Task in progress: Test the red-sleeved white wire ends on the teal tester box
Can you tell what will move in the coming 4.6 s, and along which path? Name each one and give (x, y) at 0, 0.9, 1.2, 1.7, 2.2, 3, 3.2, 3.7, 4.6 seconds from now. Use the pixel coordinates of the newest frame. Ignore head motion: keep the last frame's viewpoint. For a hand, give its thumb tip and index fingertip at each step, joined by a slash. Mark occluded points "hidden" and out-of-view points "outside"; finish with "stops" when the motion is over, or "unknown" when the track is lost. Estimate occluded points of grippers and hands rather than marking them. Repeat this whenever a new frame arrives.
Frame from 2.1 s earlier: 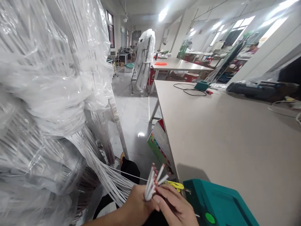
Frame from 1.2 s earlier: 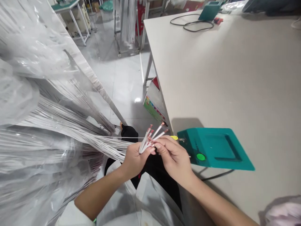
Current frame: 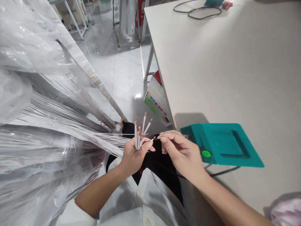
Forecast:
left hand: (152, 142)/(153, 148) (153, 144)/(153, 146) (154, 147)/(155, 153) (152, 143)/(152, 153) (149, 142)/(150, 151) (153, 145)/(153, 147) (154, 145)/(153, 146) (154, 148)/(154, 152) (152, 144)/(152, 146)
right hand: (163, 138)/(160, 141) (154, 142)/(152, 142) (159, 146)/(153, 144) (169, 145)/(163, 145) (162, 141)/(160, 147) (157, 142)/(155, 146) (156, 141)/(154, 143) (160, 147)/(155, 146) (167, 147)/(163, 148)

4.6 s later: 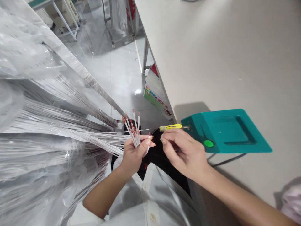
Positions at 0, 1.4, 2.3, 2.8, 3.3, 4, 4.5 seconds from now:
bundle of white wires with red-sleeved ends: (136, 138) (147, 130) (149, 129) (141, 133) (144, 138) (137, 132) (149, 137)
left hand: (151, 139)/(152, 141) (161, 135)/(157, 126) (162, 135)/(159, 126) (156, 137)/(155, 126) (157, 144)/(156, 134) (149, 135)/(153, 137) (159, 143)/(160, 147)
right hand: (166, 141)/(162, 143) (186, 128)/(176, 122) (176, 131)/(171, 117) (166, 141)/(160, 137) (168, 136)/(162, 133) (162, 139)/(165, 146) (166, 140)/(163, 144)

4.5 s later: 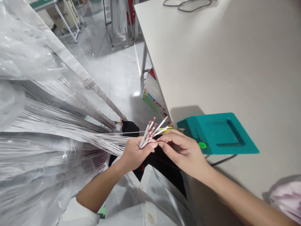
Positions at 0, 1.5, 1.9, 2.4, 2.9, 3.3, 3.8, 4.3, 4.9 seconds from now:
bundle of white wires with red-sleeved ends: (146, 138) (136, 137) (140, 140) (139, 140) (137, 139) (134, 138) (139, 143) (137, 143) (136, 139)
left hand: (155, 144)/(156, 148) (150, 140)/(151, 143) (152, 141)/(154, 146) (151, 141)/(152, 146) (150, 141)/(151, 148) (147, 140)/(149, 144) (150, 144)/(151, 150) (153, 146)/(151, 152) (152, 142)/(152, 147)
right hand: (162, 141)/(160, 145) (152, 139)/(150, 141) (157, 142)/(154, 140) (155, 139)/(152, 136) (155, 140)/(152, 143) (159, 136)/(152, 134) (154, 142)/(150, 145) (160, 146)/(152, 147) (155, 142)/(151, 141)

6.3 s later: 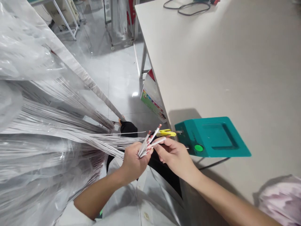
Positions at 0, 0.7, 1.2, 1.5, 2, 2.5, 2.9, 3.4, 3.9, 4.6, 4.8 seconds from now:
bundle of white wires with red-sleeved ends: (145, 148) (143, 147) (140, 146) (141, 147) (139, 147) (135, 148) (137, 149) (145, 150) (140, 146) (147, 132) (148, 131)
left hand: (150, 149)/(150, 157) (151, 150)/(151, 154) (149, 148)/(149, 151) (149, 151)/(147, 155) (149, 149)/(148, 153) (148, 153)/(147, 158) (149, 153)/(146, 156) (155, 159)/(149, 160) (154, 151)/(150, 148) (159, 137)/(155, 127) (160, 137)/(156, 127)
right hand: (152, 144)/(153, 146) (155, 148)/(151, 147) (158, 148)/(153, 145) (153, 149)/(148, 147) (155, 148)/(151, 141) (153, 149)/(147, 150) (150, 150)/(147, 148) (156, 152)/(149, 155) (166, 159)/(163, 164) (172, 132)/(168, 129) (172, 131)/(173, 134)

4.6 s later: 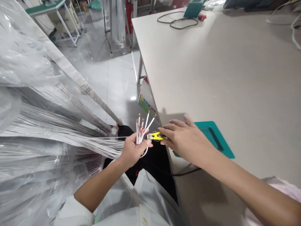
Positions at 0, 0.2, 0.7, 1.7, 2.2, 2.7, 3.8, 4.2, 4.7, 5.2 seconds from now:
bundle of white wires with red-sleeved ends: (140, 135) (141, 134) (143, 137) (134, 145) (130, 154) (142, 152) (133, 142) (130, 144) (133, 146) (135, 146)
left hand: (151, 140)/(148, 131) (152, 140)/(149, 131) (150, 143)/(150, 139) (147, 152)/(145, 139) (145, 165)/(143, 162) (155, 161)/(149, 163) (145, 146)/(144, 145) (142, 145)/(144, 145) (143, 146)/(144, 153) (142, 149)/(142, 155)
right hand: (163, 135)/(160, 132) (163, 135)/(165, 138) (163, 136)/(161, 133) (146, 148)/(141, 145) unknown

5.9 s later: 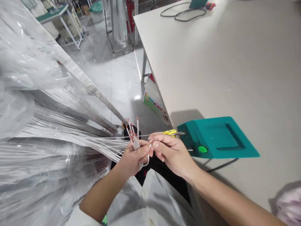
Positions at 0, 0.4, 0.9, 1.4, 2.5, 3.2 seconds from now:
bundle of white wires with red-sleeved ends: (135, 142) (136, 142) (136, 143) (138, 144) (137, 144) (140, 147)
right hand: (152, 141)/(150, 143) (154, 141)/(152, 144) (158, 142)/(155, 147) (165, 143)/(157, 138) (154, 140)/(153, 149) (161, 153)/(157, 152)

